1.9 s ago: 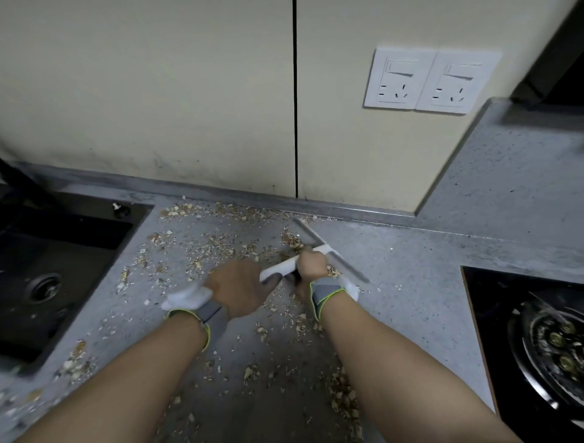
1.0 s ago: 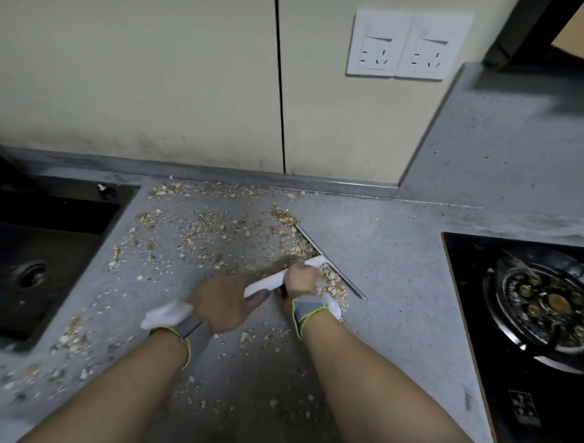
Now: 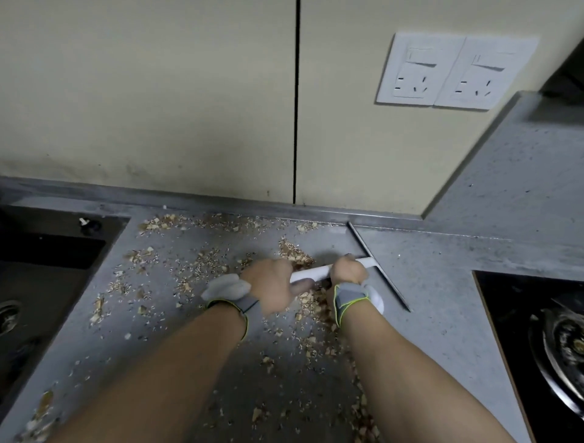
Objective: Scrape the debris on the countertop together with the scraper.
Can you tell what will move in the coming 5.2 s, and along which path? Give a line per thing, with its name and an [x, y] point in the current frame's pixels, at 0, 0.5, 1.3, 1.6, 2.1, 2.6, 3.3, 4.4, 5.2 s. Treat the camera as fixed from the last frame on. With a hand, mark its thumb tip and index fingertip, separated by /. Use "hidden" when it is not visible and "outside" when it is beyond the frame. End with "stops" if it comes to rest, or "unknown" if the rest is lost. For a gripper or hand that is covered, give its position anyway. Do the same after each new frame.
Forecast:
white squeegee scraper: [350, 266] [309, 265] [208, 276] [192, 287] [251, 269] [258, 252] [232, 253] [179, 261] [193, 253]
beige flaky debris: [303, 306] [303, 306] [257, 277] [238, 290] [157, 267] [157, 267] [157, 267] [137, 275] [124, 276]
left hand: [312, 279]/[286, 283] [266, 280]/[240, 290] [173, 325]/[147, 357] [159, 341]/[134, 378] [228, 312]/[213, 335] [218, 271]/[194, 289] [193, 283]/[179, 305] [170, 320]/[139, 340] [165, 286]/[167, 302]
right hand: [350, 258]/[351, 272] [315, 259]/[323, 272] [209, 272]/[227, 279] [194, 283]/[205, 294] [252, 262]/[258, 273] [265, 245]/[271, 258] [236, 246]/[252, 257] [189, 264]/[196, 270] [193, 252]/[201, 264]

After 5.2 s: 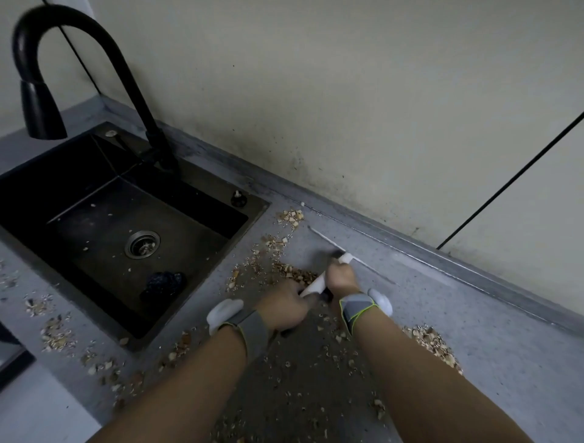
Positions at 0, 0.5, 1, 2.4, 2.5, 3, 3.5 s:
white squeegee scraper: [338, 265] [312, 225] [307, 229] [292, 261] [291, 276] [297, 328] [306, 286]
beige flaky debris: [294, 272] [294, 272] [294, 272] [261, 258] [260, 272] [266, 319] [273, 307]
left hand: [319, 292]/[311, 305] [294, 240]/[283, 257] [290, 250]/[285, 266] [305, 304]/[286, 319] [309, 323]/[290, 339] [315, 390]/[304, 401] [312, 332]/[290, 359]
right hand: [332, 261]/[329, 274] [310, 219]/[308, 232] [304, 227]/[298, 237] [296, 257]/[299, 262] [296, 271]/[299, 276] [294, 303]/[297, 312] [292, 296]/[298, 302]

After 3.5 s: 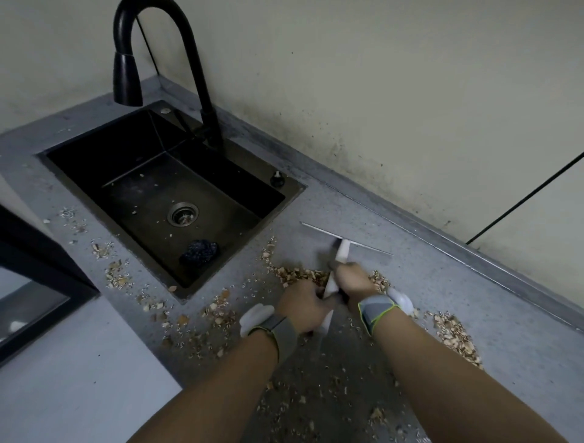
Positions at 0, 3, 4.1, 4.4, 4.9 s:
white squeegee scraper: [340, 258] [267, 341] [196, 328] [184, 336] [215, 340]
beige flaky debris: [306, 276] [306, 276] [306, 276] [306, 276] [330, 318]
left hand: [345, 295]/[324, 315] [175, 418]/[177, 407] [120, 366]/[130, 358] [111, 353]/[123, 345] [150, 357]/[159, 349]
right hand: [325, 267]/[328, 275] [294, 369]/[297, 356] [224, 346]/[230, 337] [207, 354]/[216, 338] [244, 357]/[254, 344]

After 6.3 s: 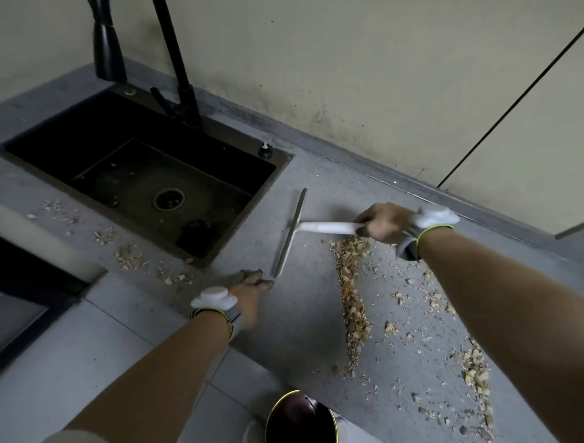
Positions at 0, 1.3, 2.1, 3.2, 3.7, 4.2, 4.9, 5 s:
white squeegee scraper: [321, 227] [388, 248] [451, 247] [455, 299] [493, 314] [501, 343] [526, 423] outside
beige flaky debris: [356, 306] [356, 306] [356, 306] [420, 293] [407, 299] stops
left hand: [250, 307]/[270, 280] [327, 280]/[321, 263] [455, 271]/[450, 256] [442, 334]/[448, 320] [478, 347]/[490, 332] [465, 358]/[472, 363] [475, 414]/[492, 417] outside
right hand: [358, 228]/[349, 225] [398, 281]/[398, 277] [457, 276]/[447, 277] [441, 309]/[434, 317] [473, 316]/[460, 327] [478, 342]/[464, 350] [492, 400]/[475, 405] [509, 429]/[491, 430]

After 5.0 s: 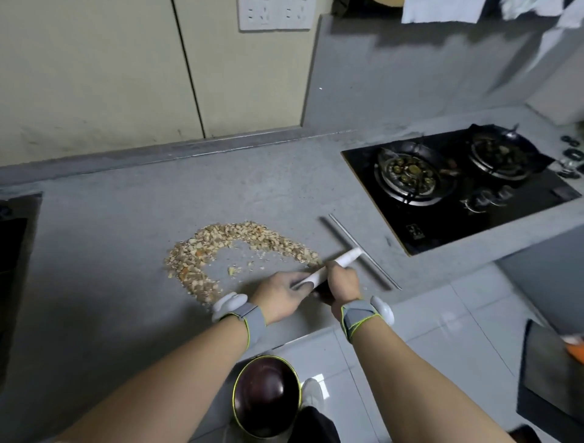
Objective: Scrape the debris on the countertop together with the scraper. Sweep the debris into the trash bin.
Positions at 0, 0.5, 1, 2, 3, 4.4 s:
white squeegee scraper: [342, 261] [294, 268] [224, 257] [209, 238] [217, 248] outside
beige flaky debris: [224, 242] [238, 237] [216, 238] [181, 246] [204, 269] [214, 284]
left hand: [312, 282]/[320, 277] [256, 272]/[256, 269] [173, 255]/[170, 253] [177, 275]/[177, 282] [172, 325]/[172, 322] outside
right hand: [323, 266]/[320, 275] [278, 264]/[274, 267] [200, 251]/[200, 253] [204, 238]/[212, 251] [228, 259]/[234, 266] outside

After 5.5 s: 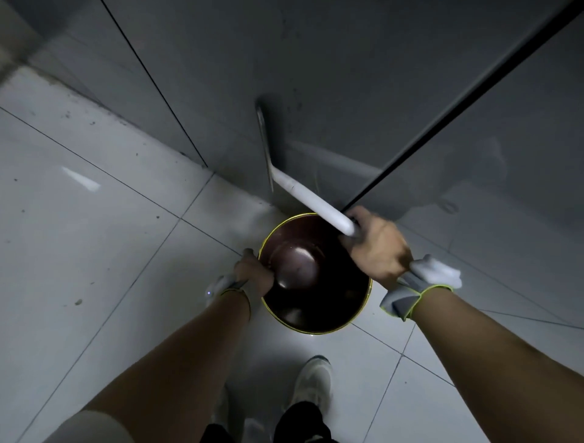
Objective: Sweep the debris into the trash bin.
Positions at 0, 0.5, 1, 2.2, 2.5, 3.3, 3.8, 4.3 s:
white squeegee scraper: [301, 194] [136, 97] hidden hidden hidden hidden hidden hidden
dark red trash bin with gold rim: [315, 274] [239, 276] hidden [418, 172] [432, 159] [524, 226] outside outside
left hand: [272, 268]/[254, 257] [145, 286]/[143, 286] unknown
right hand: [345, 235]/[345, 220] [242, 208]/[247, 176] unknown

